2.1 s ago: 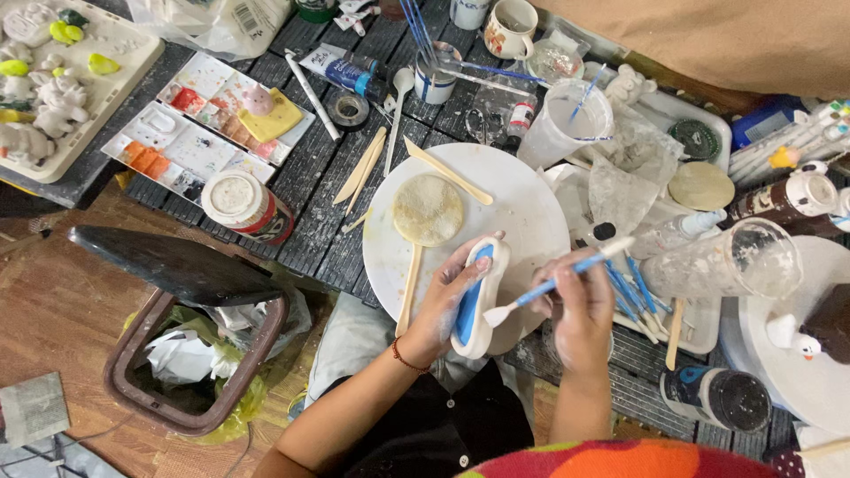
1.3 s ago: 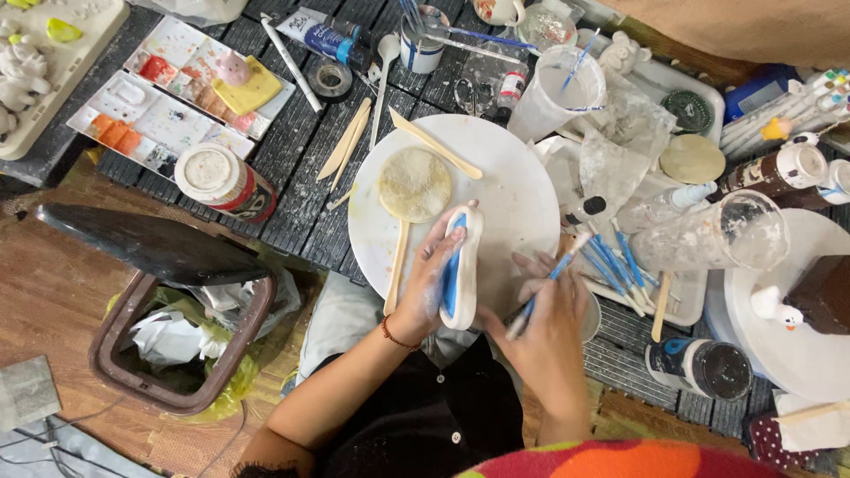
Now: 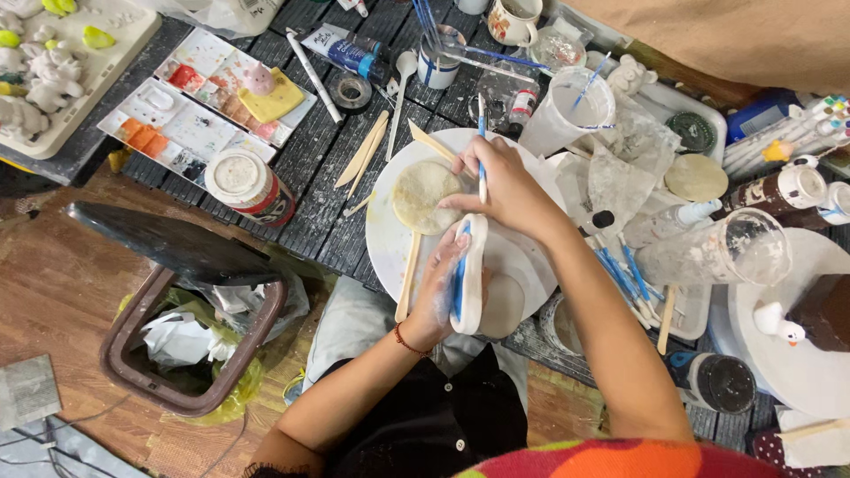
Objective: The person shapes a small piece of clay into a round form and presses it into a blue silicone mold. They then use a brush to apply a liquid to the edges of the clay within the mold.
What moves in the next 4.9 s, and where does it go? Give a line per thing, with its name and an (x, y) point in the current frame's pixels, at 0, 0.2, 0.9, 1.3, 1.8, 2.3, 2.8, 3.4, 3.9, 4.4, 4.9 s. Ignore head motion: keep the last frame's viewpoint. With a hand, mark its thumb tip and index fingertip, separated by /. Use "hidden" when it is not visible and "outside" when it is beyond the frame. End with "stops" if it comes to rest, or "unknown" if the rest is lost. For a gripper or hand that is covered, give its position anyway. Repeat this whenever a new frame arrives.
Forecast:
blue mold with white clay rim: (467, 274) (469, 274) (485, 283) (493, 289) (482, 287) (485, 288) (486, 291) (491, 294) stops
blue sculpting tool with white tips: (482, 150) (502, 152) (569, 300) (582, 326) (612, 248) (586, 301) (590, 312) (591, 337) (598, 329) (599, 320) (595, 322)
round stained yellow sponge: (426, 197) (438, 195) (526, 276) (531, 291) (534, 244) (584, 238) stops
left hand: (464, 238)/(476, 219) (468, 238)/(479, 222) (495, 256)/(487, 227) (503, 261)/(493, 230) (493, 255)/(497, 234) (497, 256)/(501, 235) (499, 263)/(495, 234) (508, 271)/(498, 238) (509, 274)/(499, 238) stops
right hand: (446, 203)/(480, 172) (460, 193)/(499, 171) (519, 306)/(550, 329) (531, 321)/(557, 334) (580, 252)/(591, 262) (577, 296)/(574, 292) (561, 303)/(568, 300) (557, 308)/(566, 313) (564, 299)/(564, 313) (562, 295)/(565, 304) (554, 295)/(559, 299)

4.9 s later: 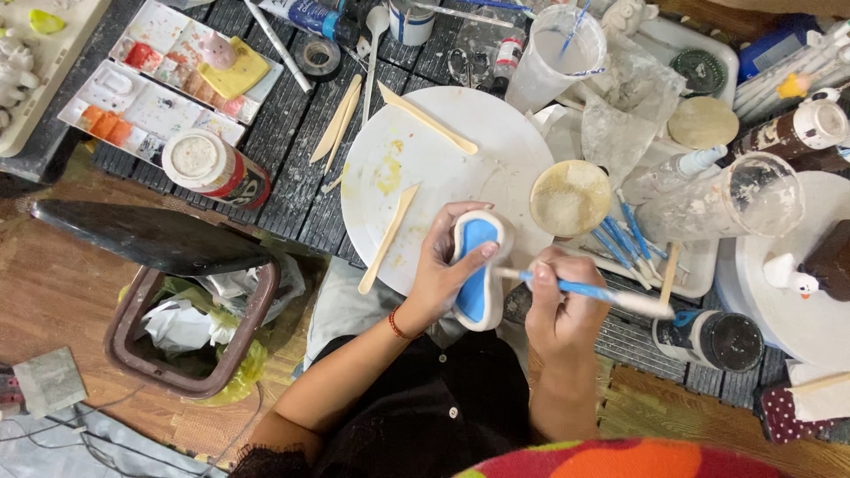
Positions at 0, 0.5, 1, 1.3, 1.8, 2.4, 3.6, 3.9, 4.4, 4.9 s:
blue mold with white clay rim: (477, 270) (476, 268) (474, 267) (473, 263) (475, 265) (473, 261) (460, 250) (463, 241) stops
blue sculpting tool with white tips: (582, 289) (578, 290) (580, 293) (564, 300) (579, 287) (570, 295) (655, 207) (688, 76) (606, 50) (652, 199)
left hand: (494, 246)/(485, 208) (490, 241)/(483, 207) (487, 239)/(480, 206) (487, 236)/(476, 203) (491, 242)/(478, 204) (483, 234)/(477, 203) (461, 217)/(463, 199) (458, 214)/(461, 192) (459, 214)/(464, 193) (463, 217)/(468, 199)
right hand: (537, 263)/(543, 268) (532, 265)/(541, 268) (536, 265)/(543, 269) (524, 265)/(538, 270) (536, 264)/(543, 269) (529, 264)/(544, 263) (626, 189)/(642, 201) (699, 73)/(670, 74) (595, 45)/(608, 48) (683, 189)/(668, 194)

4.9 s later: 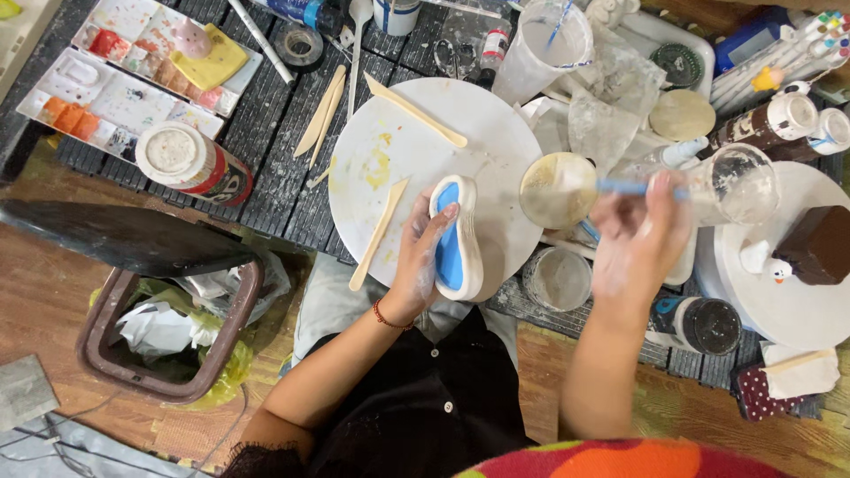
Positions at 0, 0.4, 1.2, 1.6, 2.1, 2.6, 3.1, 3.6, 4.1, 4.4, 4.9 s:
blue mold with white clay rim: (454, 238) (463, 255) (467, 260) (468, 261) (467, 257) stops
blue sculpting tool with white tips: (637, 189) (582, 303) (517, 370) (518, 341) (524, 362) (538, 361) (525, 365) (529, 360) (550, 353) (532, 366) (523, 365)
left hand: (451, 209)/(455, 191) (472, 224)/(472, 197) (482, 236)/(482, 204) (481, 233)/(480, 205) (481, 232)/(480, 203) (476, 227)/(476, 202) (477, 225)/(476, 202) (476, 224)/(476, 200) (480, 229)/(477, 202) (480, 231)/(476, 202) (474, 226)/(472, 202)
right hand: (668, 178)/(653, 184) (582, 307)/(586, 284) (495, 358)/(516, 352) (489, 336)/(510, 318) (498, 356)/(518, 343) (521, 351)/(537, 341) (506, 366)/(524, 349) (508, 352)/(526, 343) (534, 341)/(542, 333) (510, 363)/(529, 353) (500, 352)/(520, 346)

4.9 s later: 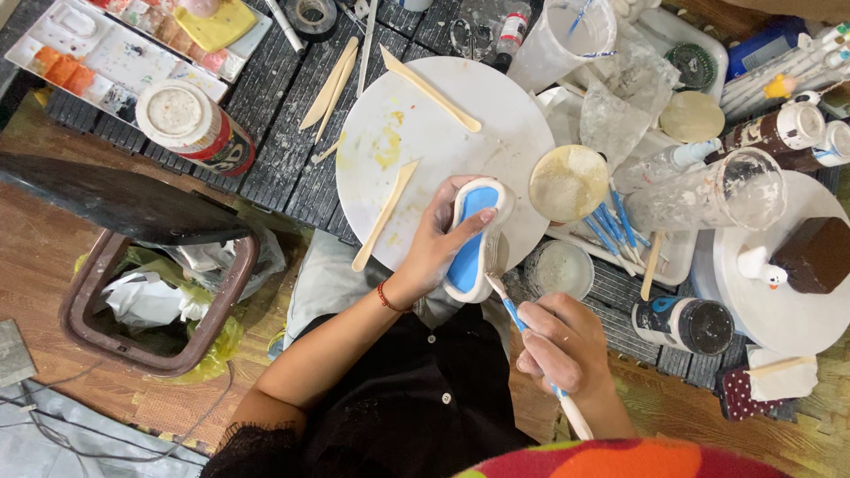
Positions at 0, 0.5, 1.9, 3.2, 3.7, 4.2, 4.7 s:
blue sculpting tool with white tips: (537, 353) (541, 351) (544, 327) (640, 305) (644, 318) (642, 321) (637, 324)
left hand: (490, 213)/(487, 187) (492, 213)/(488, 187) (496, 221)/(491, 191) (500, 226)/(495, 190) stops
right hand: (512, 340)/(536, 335) (515, 332)/(536, 327) (520, 315)/(538, 310) (664, 303)/(643, 303) (665, 318)/(652, 315) (665, 321)/(658, 313) (660, 328)/(651, 318)

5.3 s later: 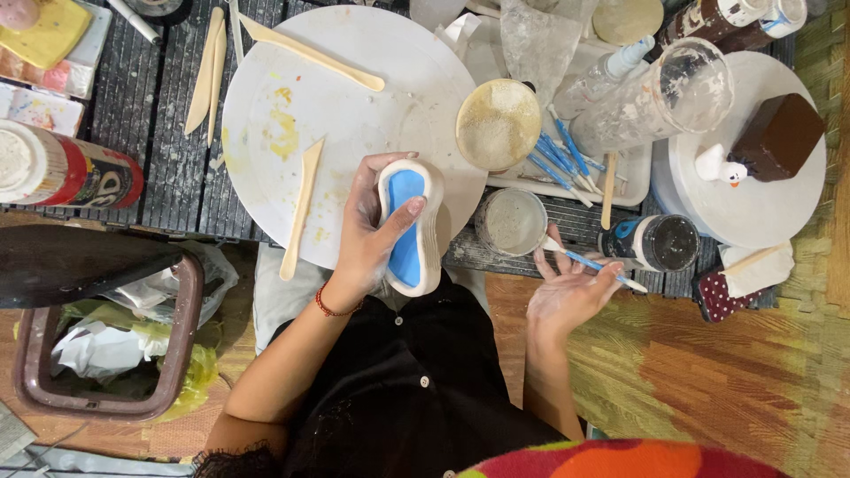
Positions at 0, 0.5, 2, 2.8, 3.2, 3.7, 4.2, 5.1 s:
blue mold with white clay rim: (409, 227) (409, 227) (409, 227) (392, 211) (383, 200) (391, 203) (402, 215) (408, 220)
blue sculpting tool with white tips: (594, 266) (581, 272) (569, 280) (578, 209) outside (569, 137) (533, 275) (515, 251)
left hand: (422, 201)/(409, 158) (424, 202)/(409, 159) (424, 201)/(410, 159) (392, 175)/(388, 147) (369, 165)/(375, 142) (387, 167)/(383, 140) (408, 182)/(395, 143) (421, 191)/(405, 148)
right hand: (619, 268)/(606, 259) (602, 283)/(589, 280) (590, 289)/(571, 281) (574, 201)/(583, 189) outside (615, 127)/(580, 134) (513, 270)/(521, 249) (473, 234)/(467, 228)

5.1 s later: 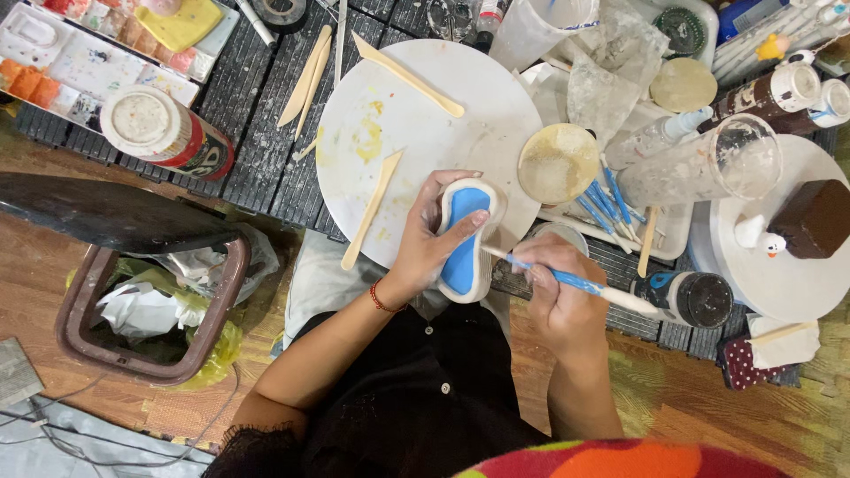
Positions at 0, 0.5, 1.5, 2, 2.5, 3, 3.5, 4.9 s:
blue sculpting tool with white tips: (571, 280) (527, 311) (575, 305) (541, 307) (514, 289) (572, 339) (548, 321) (540, 347)
left hand: (484, 215)/(474, 176) (477, 203)/(470, 170) (480, 209)/(470, 175) (479, 204)/(468, 172) (471, 196)/(463, 170) stops
right hand: (534, 258)/(527, 254) (490, 268)/(511, 265) (527, 286)/(531, 282) (503, 279)/(517, 262) (488, 256)/(503, 246) (535, 318)/(535, 301) (514, 283)/(526, 278) (500, 314)/(514, 297)

